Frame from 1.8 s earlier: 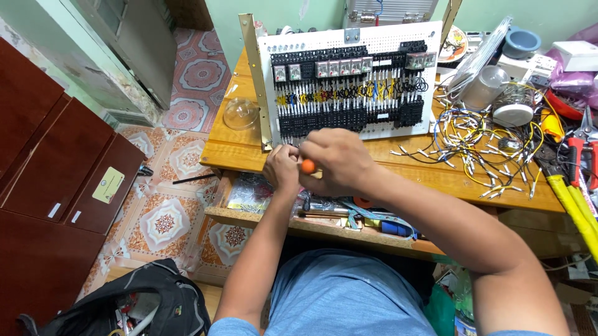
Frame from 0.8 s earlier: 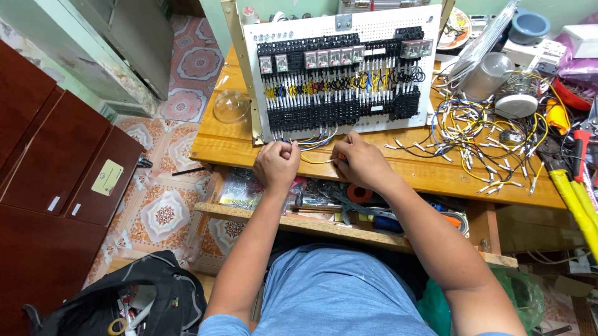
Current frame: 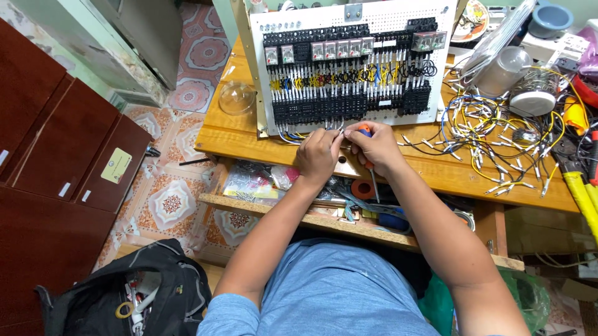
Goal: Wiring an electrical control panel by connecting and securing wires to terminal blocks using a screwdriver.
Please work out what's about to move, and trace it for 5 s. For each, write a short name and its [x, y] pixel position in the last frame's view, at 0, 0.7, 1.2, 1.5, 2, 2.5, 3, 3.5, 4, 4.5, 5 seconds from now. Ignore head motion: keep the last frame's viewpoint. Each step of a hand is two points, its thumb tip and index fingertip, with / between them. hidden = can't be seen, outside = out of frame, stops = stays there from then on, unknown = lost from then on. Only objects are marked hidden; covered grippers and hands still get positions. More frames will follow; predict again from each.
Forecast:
orange and blue screwdriver: [366, 149] [366, 148] [387, 129] [364, 139] [357, 144] [336, 134] [342, 132] [336, 138] [334, 135] [339, 141] [336, 136]
right hand: [346, 133]/[347, 130] [350, 133]/[344, 132] [386, 123]/[388, 122] [352, 140]/[359, 138] [342, 143]/[350, 142] [332, 144]/[335, 142] [343, 145]/[344, 142] [337, 145]/[334, 144] [338, 144]/[332, 141] [338, 151]/[332, 147] [336, 152]/[336, 151]

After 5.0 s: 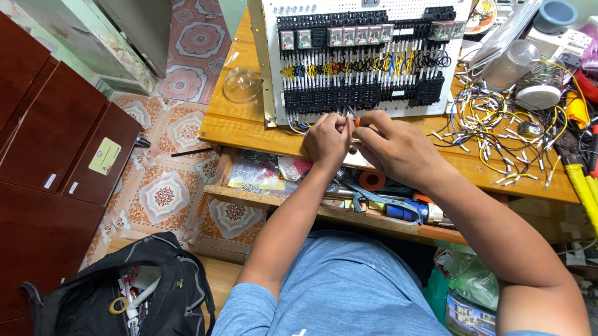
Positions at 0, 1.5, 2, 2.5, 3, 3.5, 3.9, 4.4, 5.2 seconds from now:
orange and blue screwdriver: [362, 124] [368, 125] [358, 119] [360, 118] [357, 116] [391, 146] [592, 158] [548, 169] [546, 134]
short yellow wire with white ends: [298, 130] [298, 130] [297, 129] [298, 129] [298, 128] [326, 130] [349, 131] [325, 132] [325, 132]
left hand: [351, 118]/[347, 123] [349, 116]/[346, 123] [350, 116]/[346, 119] [351, 117]/[347, 118] [351, 116]/[347, 118] [352, 130]/[345, 123] [341, 137]/[338, 131] [328, 133]/[327, 131] [321, 125]/[322, 122]
right hand: [361, 140]/[362, 139] [361, 139]/[361, 133] [360, 139]/[367, 125] [363, 135]/[367, 119] [362, 133]/[365, 120] [375, 146]/[384, 136] [565, 153]/[571, 142] [531, 171]/[536, 165] [532, 140]/[539, 130]

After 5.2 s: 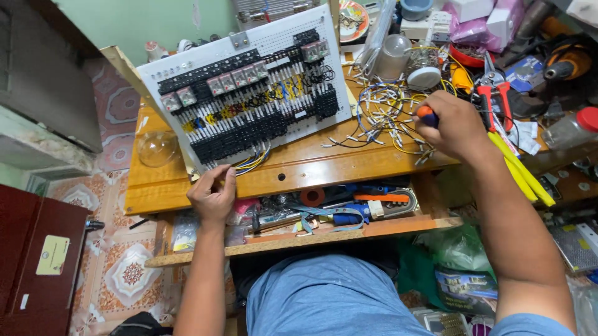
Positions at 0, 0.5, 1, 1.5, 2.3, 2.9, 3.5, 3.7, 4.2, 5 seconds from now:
orange and blue screwdriver: [427, 116] [297, 174] [288, 172] [286, 179] [287, 178] [294, 177] [291, 179] [290, 179] [280, 183] [229, 191]
short dark wire with white ends: [422, 157] [267, 168] [263, 222] [255, 221] [252, 228] [241, 200] [240, 203] stops
left hand: [231, 169]/[230, 167] [252, 166]/[250, 155] [272, 195]/[276, 190] [265, 194]/[266, 191] [267, 197]/[264, 192] [225, 175]/[225, 178] [225, 178]/[226, 183] stops
right hand: [419, 124]/[421, 114] [292, 179]/[289, 170] [269, 187]/[268, 186] [274, 191]/[270, 185] [270, 194]/[267, 188] [270, 183]/[269, 179] [267, 184]/[267, 179] [266, 186]/[266, 181] [264, 185]/[265, 187] [223, 198]/[215, 190]

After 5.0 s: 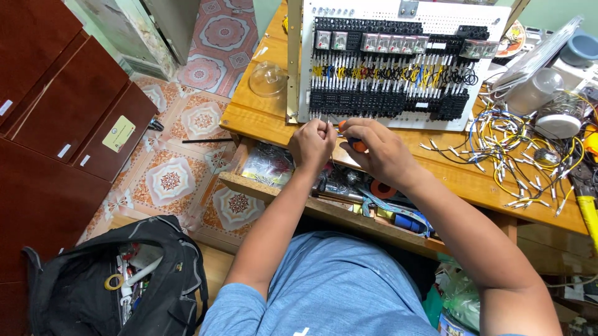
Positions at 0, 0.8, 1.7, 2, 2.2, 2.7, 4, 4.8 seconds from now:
orange and blue screwdriver: [353, 139] [326, 138] [331, 131] [332, 127] [340, 126] stops
right hand: [342, 143]/[343, 133] [317, 150]/[312, 140] [328, 144]/[325, 136] [333, 146]/[330, 135] [335, 140]/[335, 134] [335, 140]/[338, 138] [335, 140]/[333, 134] [327, 140]/[334, 122]

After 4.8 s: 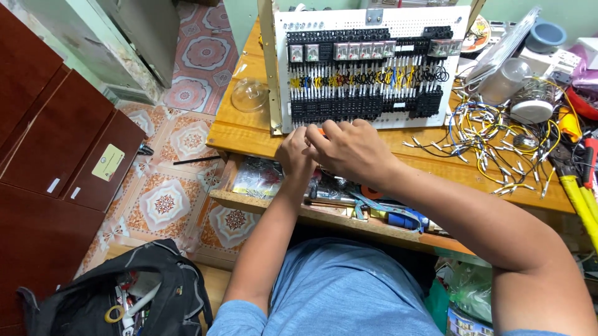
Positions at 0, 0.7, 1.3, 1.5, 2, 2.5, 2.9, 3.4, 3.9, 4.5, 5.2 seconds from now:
orange and blue screwdriver: [320, 133] [316, 136] [316, 133] [347, 139] [365, 180] [403, 152] [398, 151] [396, 150] [388, 145] [383, 143] [383, 142]
short dark wire with white ends: hidden hidden hidden [320, 166] [327, 159] [351, 142] [350, 141] [367, 139] [367, 133] stops
left hand: [311, 138]/[308, 140] [309, 140]/[308, 137] [312, 137]/[310, 135] [315, 133]/[313, 140] [318, 136]/[315, 134] [326, 141]/[326, 132] [325, 143]/[325, 136] [363, 146]/[366, 132] [365, 138]/[363, 135] [359, 140]/[361, 135] [359, 139]/[361, 134]
right hand: [311, 150]/[315, 132] [316, 154]/[312, 140] [315, 152]/[317, 142] [331, 150]/[340, 139] [353, 191]/[341, 186] [383, 136]/[378, 129] [375, 137]/[371, 130] [376, 138]/[372, 131] [370, 131]/[369, 127] [364, 128]/[364, 132] [365, 127]/[367, 134]

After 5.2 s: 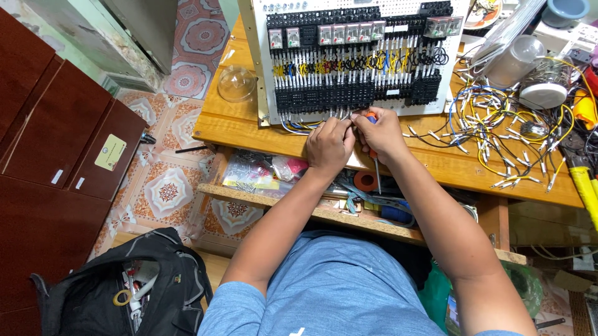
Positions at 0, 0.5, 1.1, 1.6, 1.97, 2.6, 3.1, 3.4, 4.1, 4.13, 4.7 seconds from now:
orange and blue screwdriver: [372, 133] [381, 131] [396, 130] [375, 129] [365, 128] [360, 122] [356, 120] [357, 126] [351, 123] [354, 128] [381, 146]
right hand: [352, 117]/[355, 125] [368, 127]/[366, 123] [379, 132]/[386, 130] [364, 135]/[368, 134] [368, 138]/[366, 134] [361, 140]/[366, 132] [358, 139]/[364, 127] [352, 140]/[363, 121] [356, 140]/[362, 131] [355, 142]/[362, 132] [365, 121]/[366, 117]

